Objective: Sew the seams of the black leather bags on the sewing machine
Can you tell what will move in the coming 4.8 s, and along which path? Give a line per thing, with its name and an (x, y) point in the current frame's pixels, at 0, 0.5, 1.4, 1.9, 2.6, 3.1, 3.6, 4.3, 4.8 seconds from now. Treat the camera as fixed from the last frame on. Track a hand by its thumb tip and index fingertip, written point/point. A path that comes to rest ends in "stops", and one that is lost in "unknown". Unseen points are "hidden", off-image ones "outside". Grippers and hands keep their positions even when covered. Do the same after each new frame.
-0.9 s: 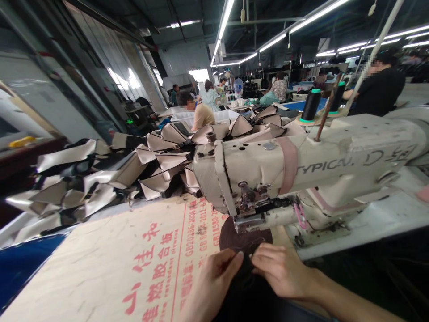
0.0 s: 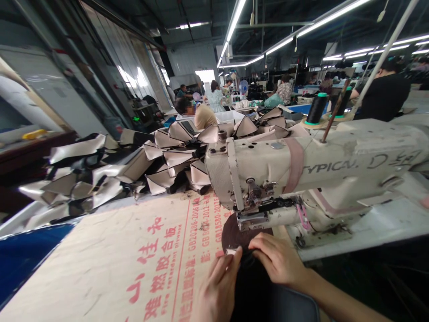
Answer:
black leather bag with beige lining and buckle: (260, 293) (258, 290) (217, 251) (215, 245) (188, 270) (196, 264) (194, 255) (193, 255) (190, 259)
left hand: (230, 276)/(244, 253) (239, 255)/(247, 251) unknown
right hand: (256, 254)/(250, 252) (257, 251)/(251, 252) (237, 222)/(236, 235) (239, 221)/(233, 229) (239, 225)/(238, 235) (241, 223)/(234, 231) (240, 224)/(233, 230) (241, 223)/(236, 229) (247, 223)/(245, 232)

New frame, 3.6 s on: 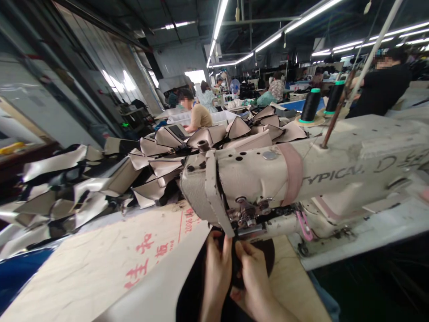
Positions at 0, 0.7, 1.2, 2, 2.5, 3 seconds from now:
black leather bag with beige lining and buckle: (184, 288) (183, 288) (179, 296) (178, 302) (183, 289) (181, 287)
left hand: (230, 235)/(225, 236) (230, 234)/(225, 236) (229, 230)/(225, 232) (231, 233)/(225, 236) (227, 225)/(223, 222) (224, 224)/(223, 220)
right hand: (238, 242)/(231, 249) (239, 241)/(233, 248) (245, 243)/(243, 253) (386, 229)/(381, 208) (378, 228)/(380, 207) (371, 228)/(378, 207)

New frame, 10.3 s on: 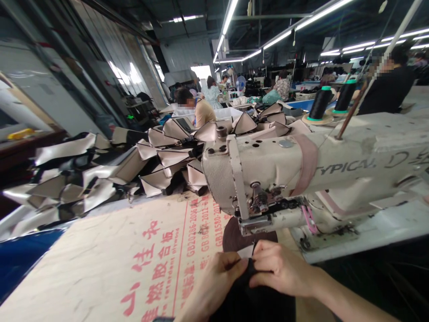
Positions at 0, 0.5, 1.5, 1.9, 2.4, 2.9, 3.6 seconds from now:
black leather bag with beige lining and buckle: (251, 300) (247, 309) (253, 298) (250, 308) (251, 306) (252, 298) (252, 302)
left hand: (249, 259)/(238, 279) (243, 262)/(240, 271) (230, 270)/(245, 267) (233, 268)/(243, 253) (240, 265)/(243, 266) (240, 263)/(247, 259) (238, 256)/(238, 266)
right hand: (251, 288)/(262, 284) (249, 278)/(249, 279) (249, 262)/(248, 263) (246, 258)/(250, 262) (245, 261)/(247, 264) (246, 256)/(249, 260) (247, 266)/(240, 257)

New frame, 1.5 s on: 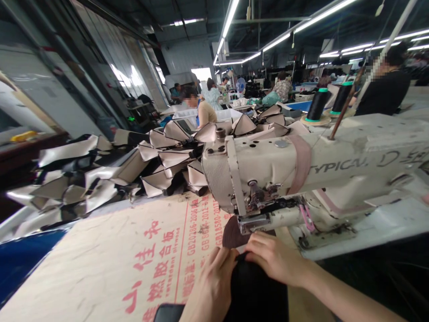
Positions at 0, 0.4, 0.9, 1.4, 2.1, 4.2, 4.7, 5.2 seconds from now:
black leather bag with beige lining and buckle: (251, 293) (248, 303) (249, 300) (250, 292) (250, 296) (202, 249) (193, 250) (179, 256)
left hand: (229, 267)/(243, 264) (232, 264)/(241, 250) (238, 262)/(242, 263) (239, 259)/(246, 256) (236, 254)/(237, 263) unknown
right hand: (247, 259)/(247, 260) (244, 255)/(249, 259) (243, 257)/(245, 261) (244, 253)/(247, 257) (245, 262)/(238, 254) (241, 224)/(232, 231) (240, 226)/(230, 228) (241, 228)/(233, 231)

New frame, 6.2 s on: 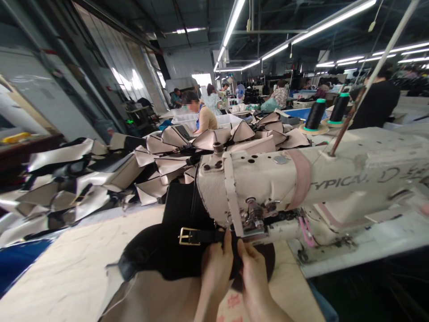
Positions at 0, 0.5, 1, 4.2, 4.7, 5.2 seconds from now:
black leather bag with beige lining and buckle: (174, 261) (173, 256) (172, 257) hidden (149, 297) (159, 297)
left hand: (228, 236)/(229, 245) (227, 231)/(230, 245) (228, 229)/(230, 236) unknown
right hand: (238, 241)/(233, 249) (242, 241)/(243, 260) (376, 244)/(379, 225) (290, 290)/(282, 265) (234, 270)/(232, 262) (201, 278)/(196, 267)

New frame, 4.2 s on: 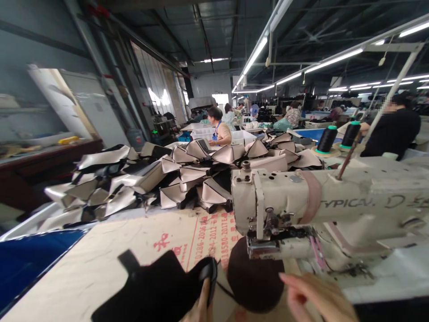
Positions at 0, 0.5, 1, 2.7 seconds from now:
black leather bag with beige lining and buckle: hidden (168, 291) (182, 288) outside
right hand: (304, 284)/(297, 260) (253, 267)/(252, 260) (225, 268)/(221, 260) unknown

